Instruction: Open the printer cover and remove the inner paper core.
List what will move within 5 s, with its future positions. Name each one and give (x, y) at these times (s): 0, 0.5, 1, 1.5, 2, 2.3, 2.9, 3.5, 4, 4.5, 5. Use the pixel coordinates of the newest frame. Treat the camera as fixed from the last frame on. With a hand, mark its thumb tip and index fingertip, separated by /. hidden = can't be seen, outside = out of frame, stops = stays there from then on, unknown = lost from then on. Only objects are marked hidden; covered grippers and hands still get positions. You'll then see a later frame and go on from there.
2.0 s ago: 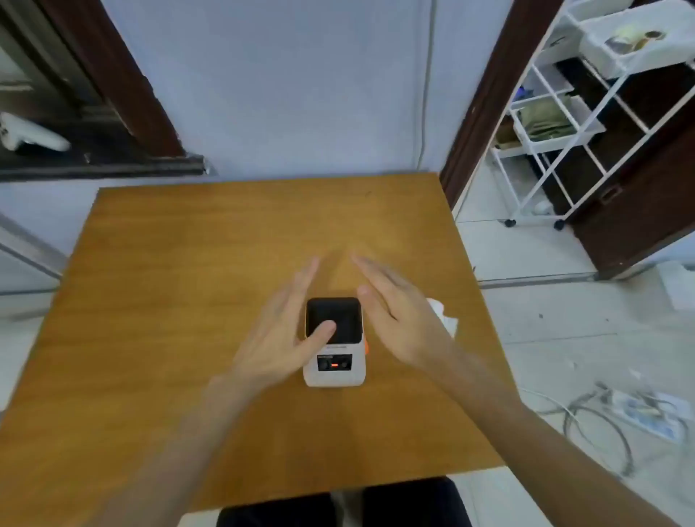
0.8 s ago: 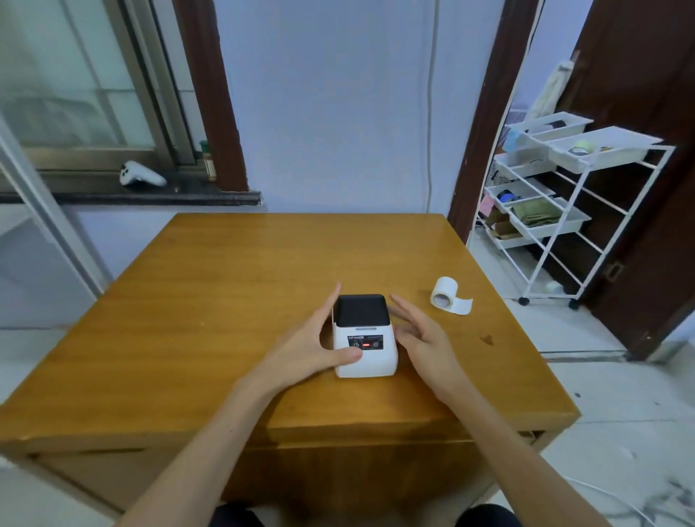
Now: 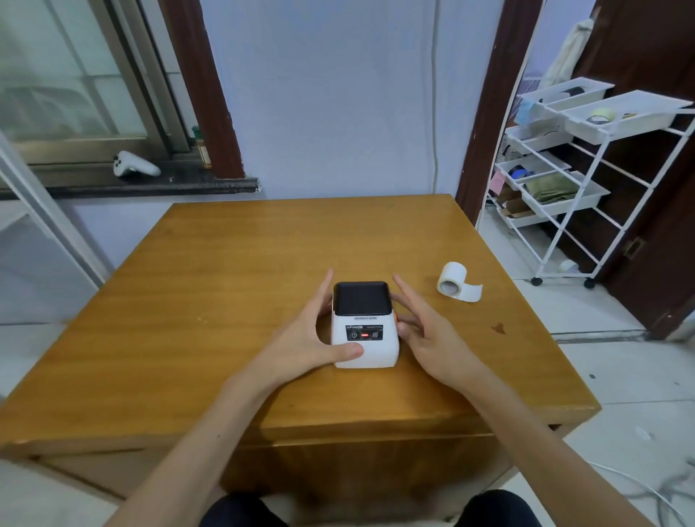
thin white paper core: hidden hidden hidden (363, 310) (363, 310) (363, 310) (353, 310) (360, 320) (362, 314) (429, 295) (486, 318)
left hand: (371, 351)/(335, 265) (371, 348)/(338, 266) (352, 302)/(334, 271) (361, 323)/(328, 265) (361, 321)/(327, 265) (369, 333)/(329, 267) (369, 345)/(339, 268) (368, 370)/(345, 273) (368, 372)/(346, 272) (370, 369)/(349, 275) (372, 363)/(353, 277)
right hand: (398, 322)/(394, 273) (398, 322)/(394, 275) (384, 296)/(394, 272) (384, 244)/(366, 279) (397, 234)/(367, 283) (393, 293)/(388, 300) (356, 313)/(354, 307) (359, 328)/(355, 317) (358, 322)/(355, 317) (427, 297)/(421, 288) (472, 314)/(471, 305)

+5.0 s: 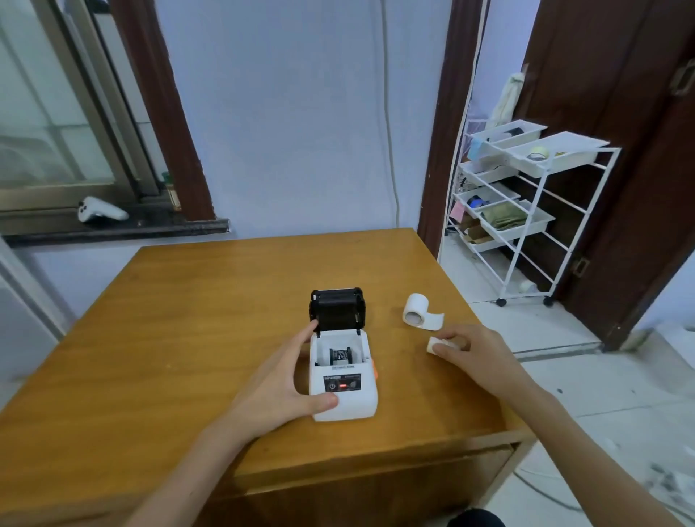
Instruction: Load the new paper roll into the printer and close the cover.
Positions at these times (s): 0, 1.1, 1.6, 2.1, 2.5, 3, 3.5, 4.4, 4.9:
white label paper roll: (416, 310) (413, 311) (374, 326) (353, 333) (344, 329) (334, 328) (340, 335) (335, 332) (333, 341)
left hand: (342, 399)/(322, 315) (342, 395)/(318, 311) (329, 372)/(312, 312) (357, 358)/(347, 312) (345, 344)/(339, 312) (329, 344)/(328, 315) (336, 353)/(331, 317) (330, 350)/(332, 313) (326, 355)/(334, 334)
right hand: (434, 343)/(433, 334) (400, 307)/(413, 302) (375, 328)/(367, 317) (355, 327)/(342, 321) (346, 320)/(333, 316) (336, 340)/(329, 307) (341, 338)/(336, 321) (340, 315)/(333, 310) (339, 331)/(330, 325)

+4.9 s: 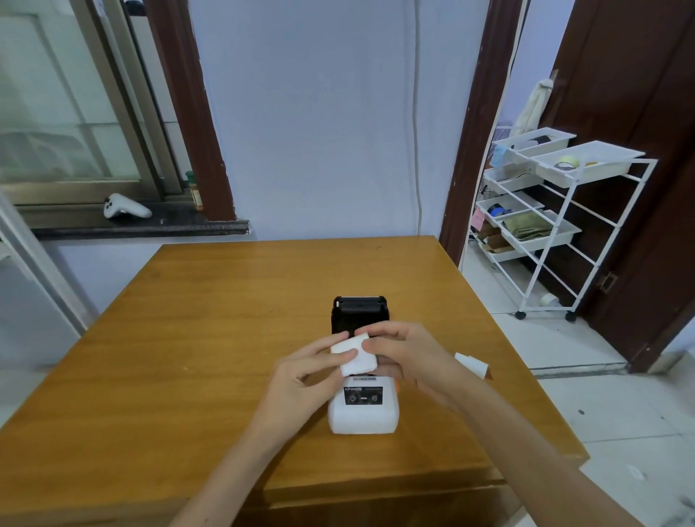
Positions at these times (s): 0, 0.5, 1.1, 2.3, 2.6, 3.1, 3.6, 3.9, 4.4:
white label paper roll: (354, 354) (353, 352) (354, 348) (366, 359) (364, 362) stops
left hand: (347, 369)/(357, 348) (344, 365)/(354, 348) (344, 356)/(353, 338) (360, 365)/(371, 348) (357, 365)/(368, 347) (343, 364)/(363, 351) (356, 367)/(364, 361) (358, 372)/(363, 363) (356, 376)/(363, 352)
right hand: (361, 345)/(352, 337) (361, 336)/(350, 331) (371, 367)/(362, 375) (368, 405)/(369, 357) (369, 405)/(372, 360) stops

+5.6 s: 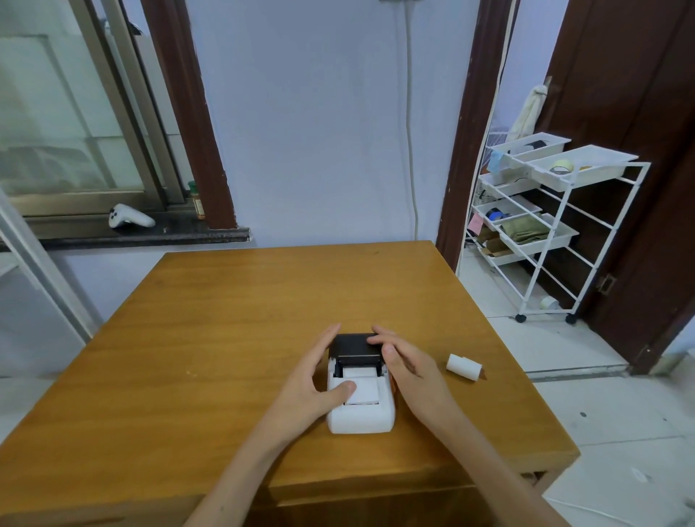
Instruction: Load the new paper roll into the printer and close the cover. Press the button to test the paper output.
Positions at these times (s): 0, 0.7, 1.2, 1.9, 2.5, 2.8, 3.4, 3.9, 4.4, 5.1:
left hand: (362, 384)/(344, 321) (350, 360)/(359, 348) (349, 360)/(342, 317) (368, 426)/(340, 339) (363, 429)/(336, 336) (366, 437)/(338, 336) stops
right hand: (382, 345)/(364, 341) (379, 362)/(367, 351) (379, 365)/(364, 355) (363, 387)/(368, 333) (367, 390)/(369, 332) (367, 392)/(375, 327) (370, 392)/(378, 326) (370, 386)/(379, 325) stops

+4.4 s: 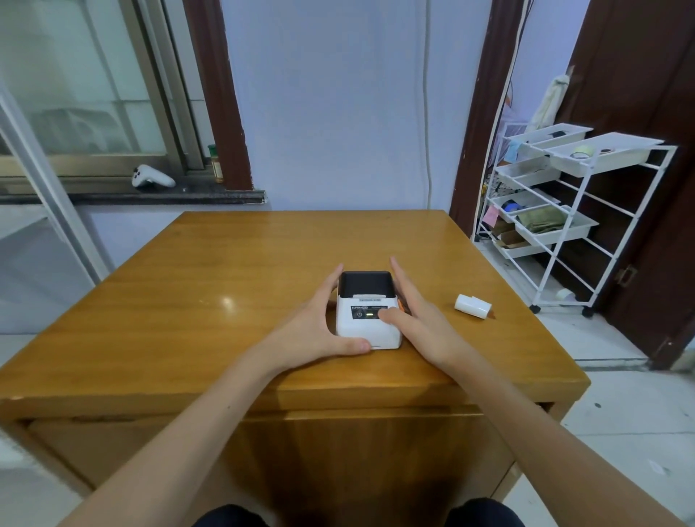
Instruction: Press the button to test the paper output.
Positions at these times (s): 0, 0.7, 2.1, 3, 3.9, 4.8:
right hand: (379, 307)/(389, 254) (379, 307)/(390, 253) (370, 324)/(394, 256) stops

